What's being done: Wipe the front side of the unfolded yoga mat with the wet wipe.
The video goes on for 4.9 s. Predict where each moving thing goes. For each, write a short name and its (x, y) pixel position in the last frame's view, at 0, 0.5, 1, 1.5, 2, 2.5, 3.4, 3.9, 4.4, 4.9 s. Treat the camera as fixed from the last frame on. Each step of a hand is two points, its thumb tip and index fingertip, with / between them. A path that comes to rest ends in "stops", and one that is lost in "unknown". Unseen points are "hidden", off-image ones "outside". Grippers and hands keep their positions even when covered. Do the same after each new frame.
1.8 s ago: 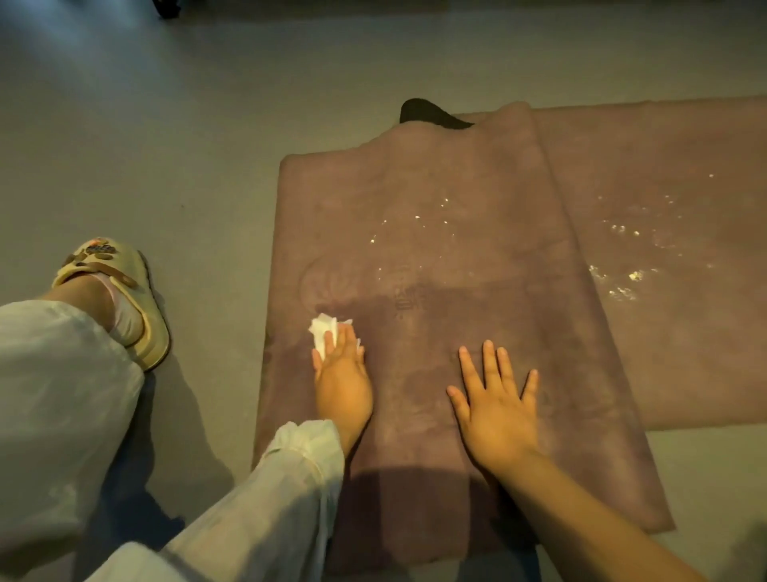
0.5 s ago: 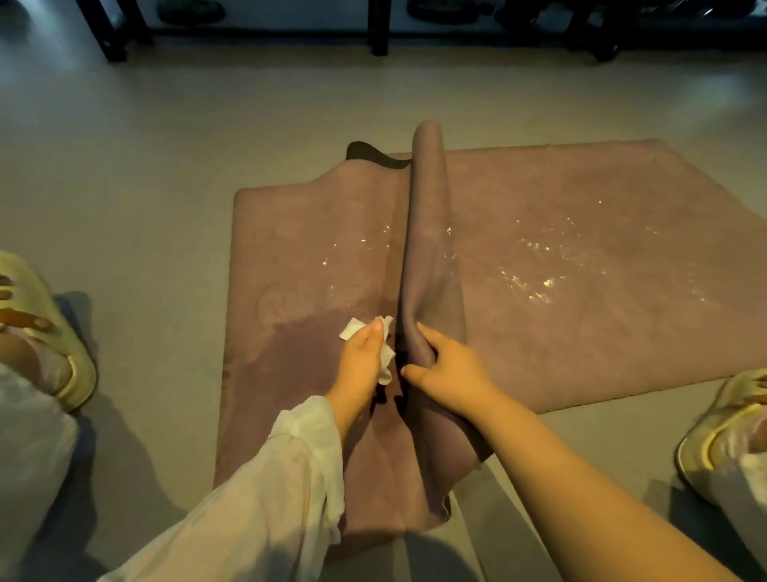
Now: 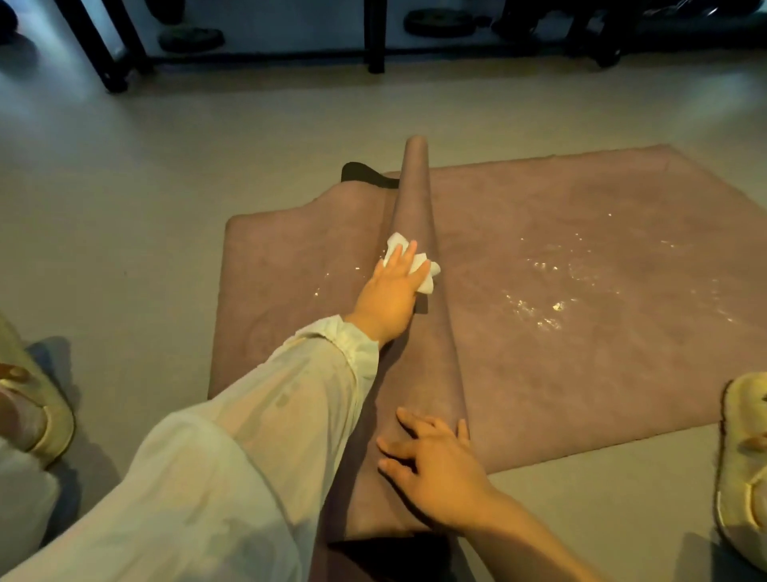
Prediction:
white wet wipe: (410, 262) (404, 421) (414, 493) (491, 354) (511, 401) (498, 398) (453, 372) (355, 424) (359, 301) (151, 246)
mauve yoga mat: (461, 318) (443, 315) (445, 313) (451, 311) (453, 313) (451, 325) (415, 328) (421, 324) (394, 342) (348, 304)
left hand: (408, 284)/(423, 251) (389, 453)/(423, 425) (372, 508)/(420, 497) (495, 380)/(499, 320) (497, 390)/(486, 370) (233, 394)/(207, 394) (363, 419)/(355, 355) (357, 342)/(355, 351) (230, 403)/(213, 384) (160, 417)/(147, 406)
right hand: (377, 458)/(372, 434) (448, 420)/(434, 419) (468, 406)/(455, 399) (493, 357)/(474, 368) (509, 379)/(522, 350) (483, 381)/(515, 333) (464, 359)/(450, 324) (352, 397)/(350, 405) (361, 286)/(365, 283) (171, 260)/(161, 223)

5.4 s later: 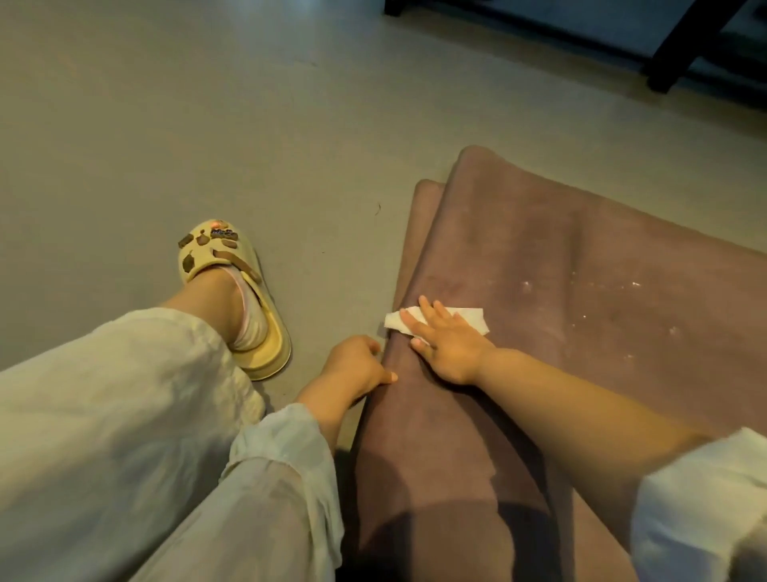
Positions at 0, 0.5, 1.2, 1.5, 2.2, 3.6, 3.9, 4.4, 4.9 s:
white wet wipe: (436, 320) (403, 523) (437, 403) (448, 333) (442, 518) (543, 475) (550, 476) (476, 440) (358, 452)
mauve yoga mat: (605, 354) (602, 391) (610, 385) (603, 377) (611, 389) (712, 435) stops
left hand: (390, 374)/(378, 352) (384, 384)/(399, 334) (375, 359)/(362, 340) (371, 361)/(359, 342) (369, 358)/(355, 337) (537, 432)/(540, 445) (534, 418)/(541, 438) (403, 369)/(406, 357) (399, 452)/(380, 402)
right hand: (411, 336)/(402, 304) outside/(345, 559) (404, 441)/(392, 393) (414, 355)/(416, 316) outside/(383, 538) (540, 464)/(555, 447) (550, 447)/(553, 447) (540, 431)/(537, 441) (525, 459)/(525, 439)

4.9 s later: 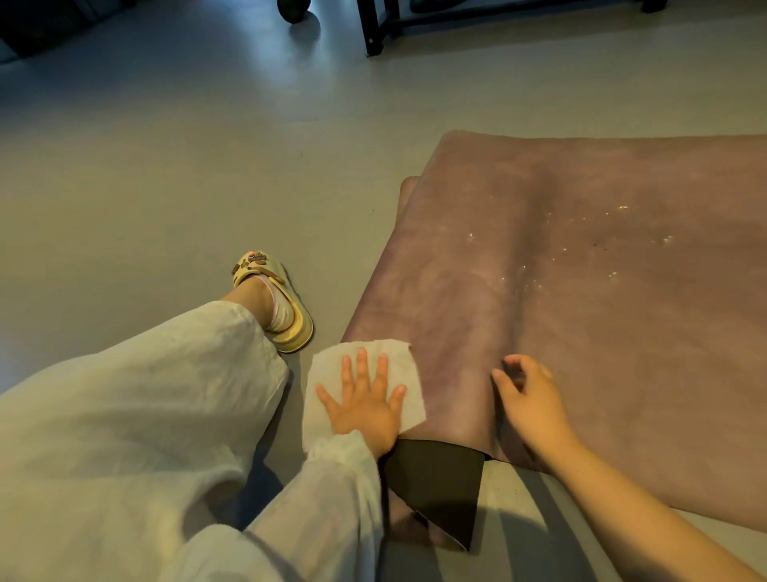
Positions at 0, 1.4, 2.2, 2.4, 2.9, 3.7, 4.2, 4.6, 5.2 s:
white wet wipe: (363, 386) (466, 409) (458, 470) (454, 482) (475, 370) (502, 328) (396, 291) (518, 300) (521, 411)
mauve yoga mat: (611, 302) (611, 302) (637, 357) (637, 355) (629, 340) stops
left hand: (395, 382)/(377, 349) (449, 512)/(508, 413) (491, 510)/(507, 478) (462, 518)/(496, 479) (506, 401)/(499, 348) (532, 349)/(533, 310) (419, 288)/(399, 271) (546, 311)/(556, 289) (529, 429)/(553, 394)
right hand: (494, 368)/(501, 357) (509, 459)/(508, 421) (527, 545)/(533, 539) (505, 554)/(516, 536) (559, 426)/(570, 389) (622, 425)/(633, 393) (621, 425)/(632, 393) (620, 425)/(630, 393) (624, 431)/(630, 396)

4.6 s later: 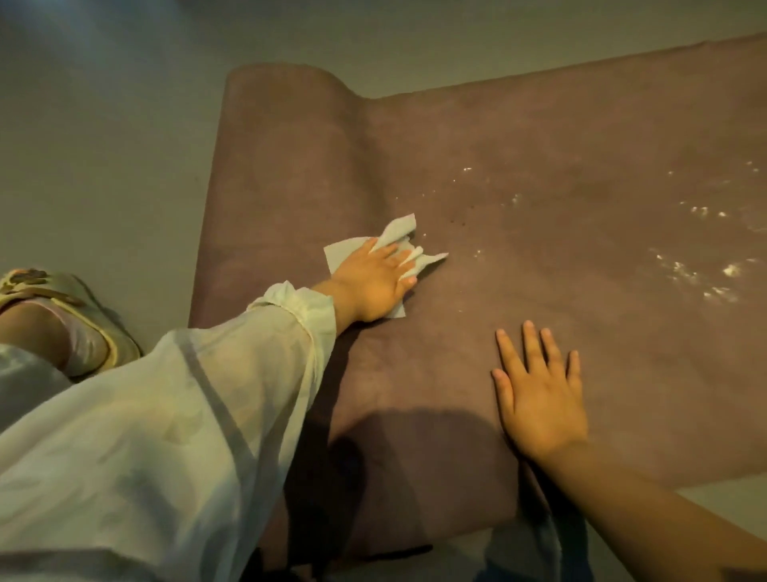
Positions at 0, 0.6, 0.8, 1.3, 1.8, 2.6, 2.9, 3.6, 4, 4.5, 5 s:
white wet wipe: (383, 262) (407, 384) (388, 316) (406, 312) (481, 486) (442, 456) (461, 372) (462, 275) (473, 352) (451, 224) (492, 224)
left hand: (413, 268)/(420, 240) (417, 401)/(435, 356) (406, 321)/(407, 279) (431, 320)/(424, 277) (506, 507)/(511, 439) (478, 462)/(458, 395) (502, 387)/(488, 330) (490, 280)/(480, 242) (506, 365)/(499, 314) (481, 228)/(457, 197) (480, 258)/(493, 187)
right hand: (498, 368)/(502, 331) (502, 372)/(503, 334) (503, 372)/(503, 333) (501, 371)/(502, 333) (524, 360)/(512, 338) (521, 358)/(508, 340) (536, 367)/(535, 345) (556, 366)/(552, 345) (583, 369)/(584, 359) (572, 368)/(584, 363) (581, 364)/(580, 359)

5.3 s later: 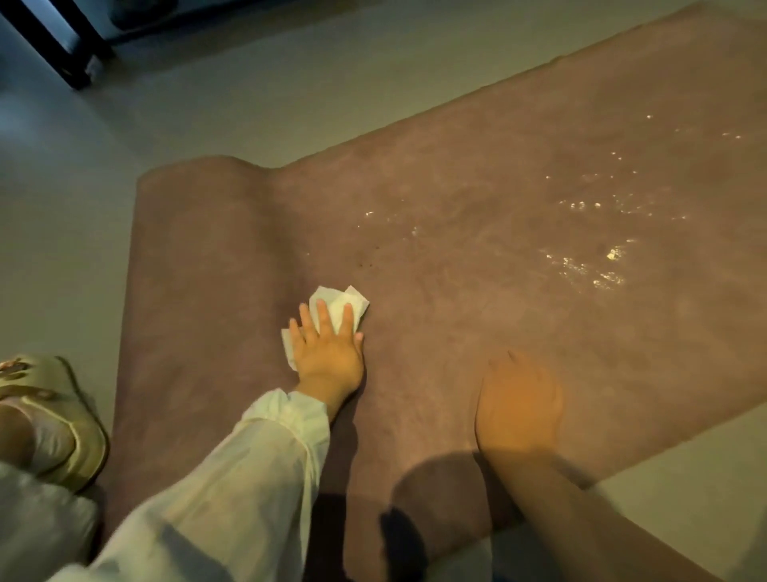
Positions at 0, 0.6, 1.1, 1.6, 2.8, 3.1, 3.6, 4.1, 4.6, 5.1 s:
white wet wipe: (326, 322) (382, 265) (492, 444) (432, 480) (545, 411) (540, 418) (461, 455) (575, 348) (547, 398) (462, 353)
left hand: (359, 328)/(342, 300) (403, 272)/(388, 245) (506, 446)/(506, 392) (376, 402)/(378, 368) (367, 396)/(367, 374) (368, 396)/(367, 373) (368, 392)/(368, 369) (368, 395)/(369, 371) (368, 397)/(368, 372) (360, 390)/(365, 364)
right hand: (491, 379)/(497, 372) (486, 373)/(495, 370) (554, 366)/(539, 358) (402, 521)/(412, 474) (515, 437)/(523, 386) (505, 449)/(519, 400) (460, 491)/(469, 438) (586, 356)/(604, 316) (511, 402)/(526, 362) (439, 362)/(457, 322)

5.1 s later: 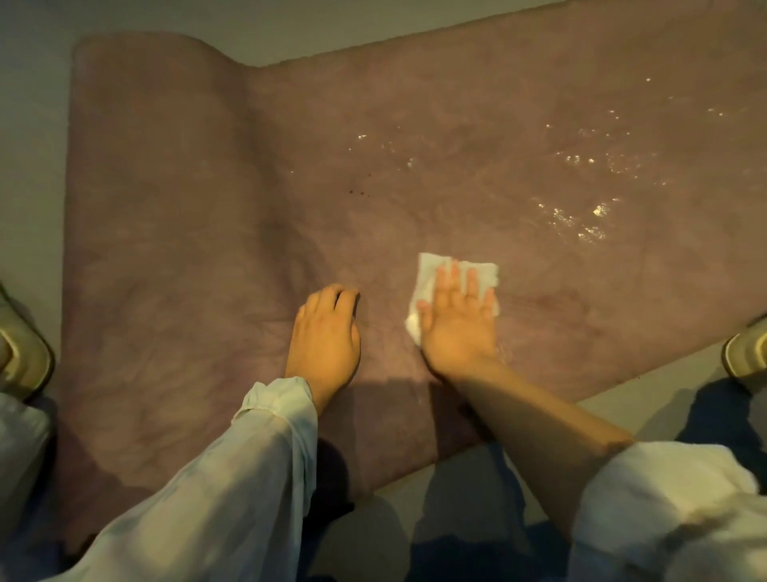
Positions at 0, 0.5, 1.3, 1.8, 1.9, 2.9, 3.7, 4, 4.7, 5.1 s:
white wet wipe: (449, 292) (456, 294) (390, 263) (330, 230) (321, 230) (384, 224) (525, 271) (514, 294) (627, 316) (585, 342)
left hand: (345, 320)/(351, 295) (354, 323)/(353, 300) (349, 320)/(344, 293) (357, 320)/(351, 304) (357, 318)/(351, 302) (369, 327)/(370, 307) (360, 335)/(364, 308) (362, 335)/(362, 312) (550, 425)/(529, 370) (547, 383)/(536, 373)
right hand: (426, 299)/(447, 262) (440, 299)/(467, 265) (374, 269)/(389, 229) (319, 237)/(319, 202) (312, 240)/(306, 206) (375, 225)/(386, 191) (519, 272)/(539, 241) (499, 295)/(521, 260) (618, 314)/(646, 290) (551, 380)/(575, 308)

